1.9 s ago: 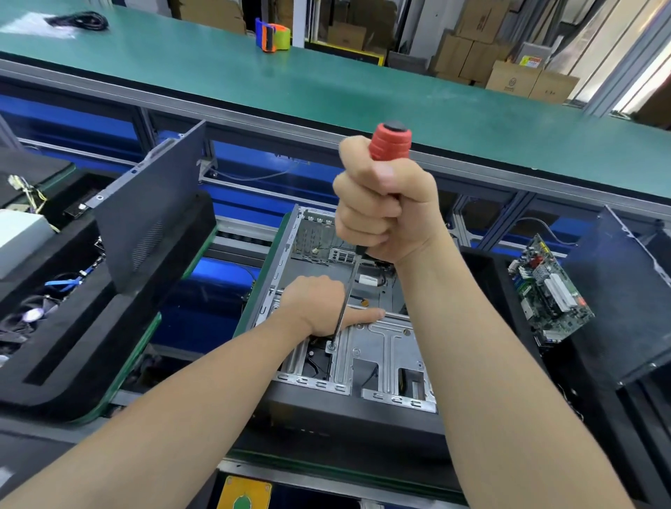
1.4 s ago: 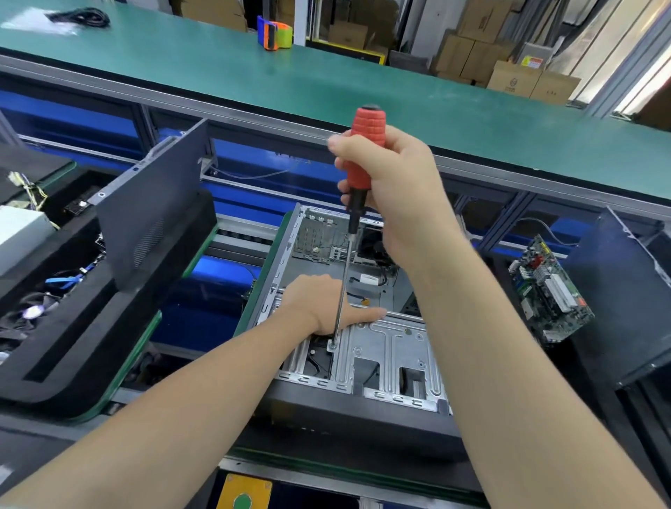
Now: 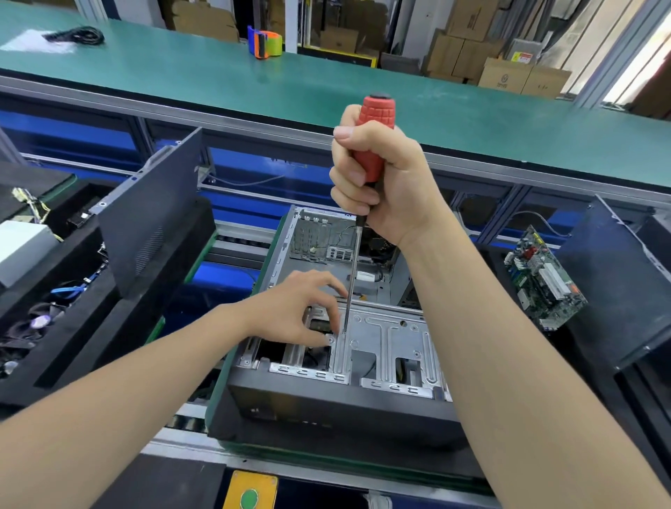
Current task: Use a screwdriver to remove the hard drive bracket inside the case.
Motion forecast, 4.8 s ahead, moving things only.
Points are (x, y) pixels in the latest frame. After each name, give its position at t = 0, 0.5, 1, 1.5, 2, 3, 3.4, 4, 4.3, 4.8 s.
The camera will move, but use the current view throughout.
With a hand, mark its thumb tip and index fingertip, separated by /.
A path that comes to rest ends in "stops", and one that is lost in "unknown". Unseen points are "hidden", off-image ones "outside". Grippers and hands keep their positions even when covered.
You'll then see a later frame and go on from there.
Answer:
red-handled screwdriver: (361, 221) (399, 222) (582, 220) (627, 318) (603, 346) (414, 221) (292, 224) (268, 233) (266, 232) (261, 232)
left hand: (330, 337)/(335, 331) (371, 333)/(364, 328) (481, 298)/(467, 313) (547, 392)/(524, 386) (544, 415)/(528, 406) (337, 285)/(354, 296) (245, 284)/(280, 301) (232, 295)/(269, 313) (234, 297)/(269, 315) (244, 291)/(264, 310)
right hand: (334, 146)/(360, 151) (378, 144)/(405, 152) (567, 146)/(602, 156) (600, 269)/(626, 283) (579, 300)/(599, 314) (396, 134)/(417, 145) (267, 134)/(284, 146) (242, 149)/(259, 160) (241, 150)/(260, 163) (221, 159)/(242, 164)

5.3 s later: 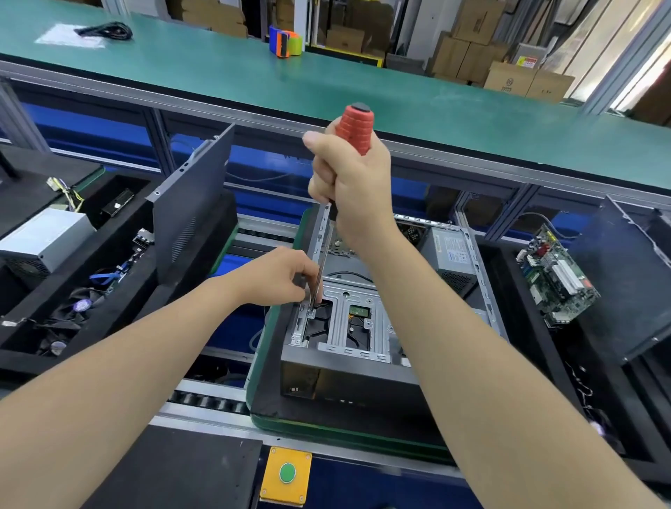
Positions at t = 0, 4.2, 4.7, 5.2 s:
red-handled screwdriver: (333, 213) (323, 211) stops
right hand: (310, 147)/(331, 154) (307, 109)/(320, 141) unknown

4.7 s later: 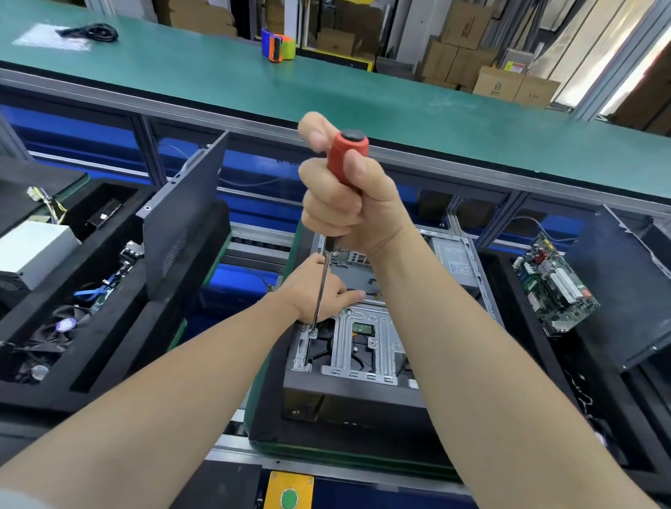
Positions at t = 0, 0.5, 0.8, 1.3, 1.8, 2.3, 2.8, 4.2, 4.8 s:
red-handled screwdriver: (328, 234) (326, 236) (337, 230) (345, 237) (347, 237) (340, 230) (342, 234) (344, 227) (326, 220)

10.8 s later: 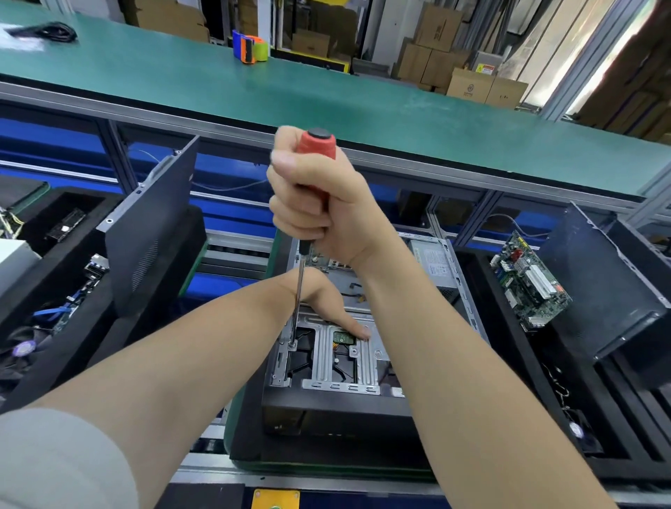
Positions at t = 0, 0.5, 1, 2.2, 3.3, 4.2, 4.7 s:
red-handled screwdriver: (305, 246) (314, 231) (337, 231) (442, 231) (618, 330) (606, 321) (580, 352)
right hand: (255, 165)/(298, 176) (307, 133)/(303, 154) (351, 114)/(338, 146) (477, 116)/(460, 145) (605, 276)/(612, 289) (611, 286)/(608, 301) (589, 350)/(590, 350)

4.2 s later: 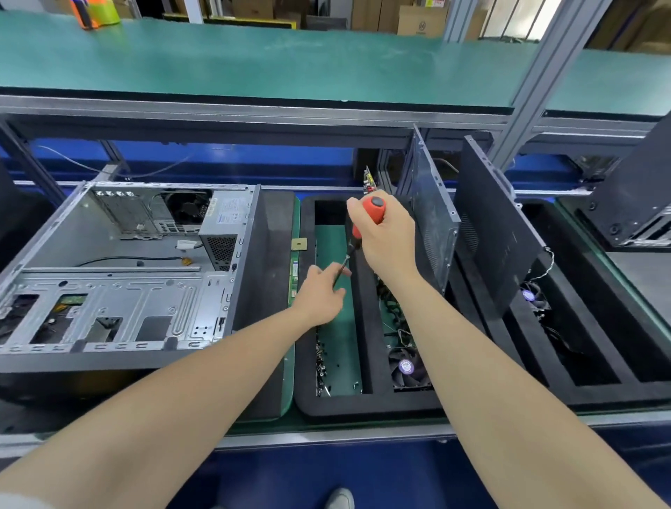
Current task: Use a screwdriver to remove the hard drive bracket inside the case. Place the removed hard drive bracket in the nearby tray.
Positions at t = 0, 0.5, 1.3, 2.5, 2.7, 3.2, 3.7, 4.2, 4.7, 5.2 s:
red-handled screwdriver: (355, 242) (379, 283) (426, 322) (432, 319) stops
open computer case: (128, 278) (128, 278) (128, 278) (128, 278) (128, 278) (129, 278) (127, 267) (135, 264) (139, 261) (135, 254)
left hand: (339, 286)/(345, 276) (322, 284)/(328, 285) (358, 320)/(381, 313) (189, 224)/(205, 220) (127, 243)/(135, 250) (129, 246)/(127, 270) (116, 233)/(100, 253) (121, 242)/(84, 221) (148, 255)/(106, 216) (109, 248)/(131, 202)
right hand: (353, 202)/(361, 220) (385, 279)/(393, 279) (444, 326)/(444, 317) (223, 231)/(220, 224) (138, 250)/(158, 253) (131, 266)/(178, 278) (115, 251)/(160, 273) (156, 208)/(170, 206) (227, 211)/(219, 186) (217, 245)/(228, 208)

